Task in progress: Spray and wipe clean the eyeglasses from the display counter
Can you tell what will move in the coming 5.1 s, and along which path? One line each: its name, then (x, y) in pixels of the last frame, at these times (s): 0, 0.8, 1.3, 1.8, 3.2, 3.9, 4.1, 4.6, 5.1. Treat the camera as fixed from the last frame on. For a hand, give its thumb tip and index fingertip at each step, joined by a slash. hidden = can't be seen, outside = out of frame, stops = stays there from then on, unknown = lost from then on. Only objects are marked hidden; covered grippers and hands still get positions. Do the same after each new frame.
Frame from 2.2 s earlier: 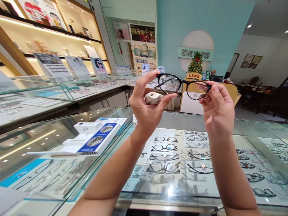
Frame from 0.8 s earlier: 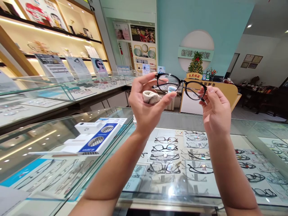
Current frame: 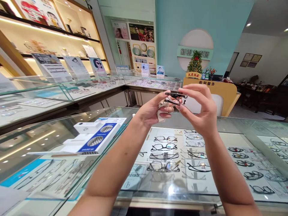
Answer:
black-framed eyeglasses: (176, 98) (168, 99) (168, 118) (163, 129) (166, 132) stops
thin metal-framed eyeglasses: (143, 154) (143, 154) (143, 154) (137, 149) (162, 133) (179, 134) (176, 135) (174, 129) (173, 127)
cream cleaning cloth: (162, 112) (166, 110) (139, 110) (129, 139) (153, 122) (163, 131) (162, 131) (160, 128) (160, 128)
left hand: (176, 87)/(178, 99) (180, 91)/(178, 109) (148, 109)/(139, 117) (138, 139)/(134, 147) (162, 124)/(161, 126) (174, 132)/(173, 133) (174, 130)/(173, 130) (173, 126)/(170, 130) (172, 127)/(169, 129)
right hand: (179, 104)/(174, 90) (178, 102)/(173, 104) (172, 115)/(172, 118) (165, 130)/(167, 127) (177, 123)/(184, 132) (175, 130)/(176, 132) (176, 131)/(174, 133) (177, 133)/(170, 128) (178, 131)/(175, 130)

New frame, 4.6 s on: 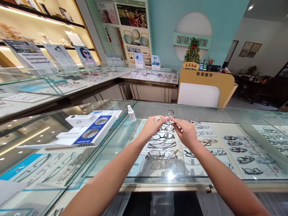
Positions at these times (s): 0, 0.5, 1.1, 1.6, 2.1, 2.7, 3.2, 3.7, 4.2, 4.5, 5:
thin metal-framed eyeglasses: (171, 118) (169, 116) (172, 117) (173, 116) (174, 117) (173, 116) (170, 114) (174, 116) (180, 114) (178, 115) (177, 116)
cream cleaning cloth: (157, 119) (156, 119) (160, 121) (160, 121) (162, 122) (162, 122) (159, 120) (162, 122) (144, 114) (145, 116) (138, 122)
left hand: (170, 116)/(167, 121) (169, 117)/(166, 120) (172, 122)/(170, 121) (172, 121)/(171, 119) (174, 123)/(172, 121) (173, 122)/(171, 121) (171, 120)/(169, 119) (173, 124)/(172, 124) (148, 113)/(149, 115) (147, 116)/(146, 113) (135, 114)/(129, 108)
right hand: (174, 123)/(168, 119) (175, 122)/(172, 121) (173, 120)/(175, 123) (175, 118)/(177, 121) (180, 115)/(187, 110) (183, 120)/(185, 108) (175, 124)/(177, 113) (169, 126)/(168, 123) (174, 121)/(173, 119) (175, 120)/(172, 121) (176, 119)/(172, 122)

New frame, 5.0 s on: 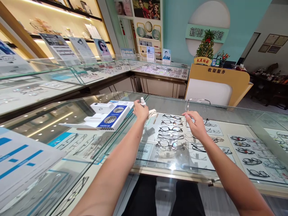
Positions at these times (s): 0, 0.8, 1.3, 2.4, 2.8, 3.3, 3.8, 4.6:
thin metal-framed eyeglasses: (188, 110) (186, 112) (179, 114) (190, 109) (190, 109) (189, 109) (189, 108) (188, 110)
cream cleaning cloth: (153, 113) (153, 113) (153, 113) (153, 113) (153, 113) (154, 112) (154, 115) (170, 110)
small white spray bottle: (143, 103) (170, 110) (171, 109) (142, 103) stops
left hand: (146, 107)/(141, 101) (167, 100)/(171, 111) (173, 106)/(171, 111) (144, 106)/(143, 102) (144, 105)/(137, 100) (153, 113)/(154, 109) (151, 113)/(151, 112) (168, 102)/(166, 104)
right hand: (185, 114)/(181, 117) (184, 114)/(177, 118) (180, 117)/(173, 123) (188, 110)/(183, 114) (187, 110)/(183, 114) (187, 110)/(183, 115) (187, 110)/(183, 115) (185, 112)/(180, 116)

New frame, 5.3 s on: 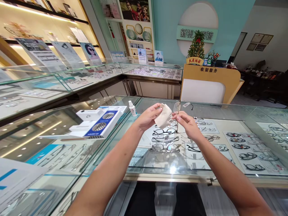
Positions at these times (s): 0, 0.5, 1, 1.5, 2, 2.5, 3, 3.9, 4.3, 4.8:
thin metal-framed eyeglasses: (177, 113) (175, 114) (179, 113) (179, 112) (179, 113) (176, 116) (179, 115) (183, 113) stops
cream cleaning cloth: (163, 116) (163, 116) (167, 119) (167, 123) (166, 125) (163, 127) (167, 124) (169, 120) (171, 124) (175, 122)
left hand: (164, 108)/(163, 109) (163, 108)/(161, 109) (167, 112)/(163, 107) (167, 118)/(165, 113) (168, 120)/(163, 117) (168, 121)/(161, 119) (166, 116)/(160, 115) (169, 111)/(163, 113) (173, 114)/(165, 119) (178, 116)/(171, 119)
right hand: (176, 117)/(172, 121) (175, 119)/(170, 124) (178, 115)/(176, 121) (181, 115)/(179, 122) (179, 118)/(179, 124) (174, 124)/(174, 129) (179, 119)/(177, 125) (180, 113)/(178, 118) (178, 113)/(175, 116) (179, 113)/(174, 116)

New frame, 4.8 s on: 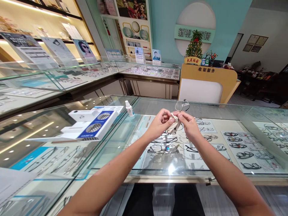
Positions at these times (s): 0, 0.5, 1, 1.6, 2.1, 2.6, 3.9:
thin metal-framed eyeglasses: (180, 111) (178, 111) (179, 112) (172, 117) (173, 117) (172, 119) (177, 112)
cream cleaning cloth: (174, 123) (176, 124) (172, 124) (166, 117) (167, 117) (166, 120) (155, 108)
left hand: (176, 116)/(169, 119) (180, 126)/(179, 126) (175, 116)/(179, 120) (166, 108)/(170, 116) (174, 121)/(171, 118) (169, 112)/(168, 122) (156, 103)/(154, 108)
right hand: (177, 114)/(172, 117) (178, 114)/(173, 117) (177, 115)/(175, 119) (172, 120)/(173, 125) (172, 121)/(174, 126) (171, 123)/(172, 128) (180, 113)/(179, 119)

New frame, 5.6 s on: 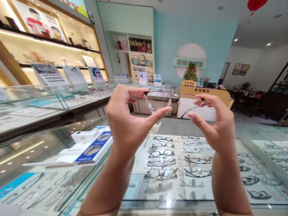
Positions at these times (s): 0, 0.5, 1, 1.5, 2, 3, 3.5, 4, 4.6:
thin metal-framed eyeglasses: (175, 102) (176, 98) (176, 98) (177, 98) (177, 98) (177, 98) (179, 98) (181, 97) (178, 94)
left hand: (169, 107)/(150, 92) (169, 106)/(153, 90) (171, 107)/(154, 89) (170, 106)/(158, 87) (172, 105)/(158, 87) (172, 107)/(157, 88) (174, 107)/(162, 90) (172, 106)/(163, 90) (171, 105)/(158, 84)
right hand: (187, 112)/(192, 97) (190, 106)/(199, 94) (192, 104)/(198, 94) (192, 105)/(196, 95) (191, 105)/(195, 96) (192, 105)/(194, 98) (192, 104)/(197, 95) (194, 104)/(200, 91) (190, 103)/(198, 91)

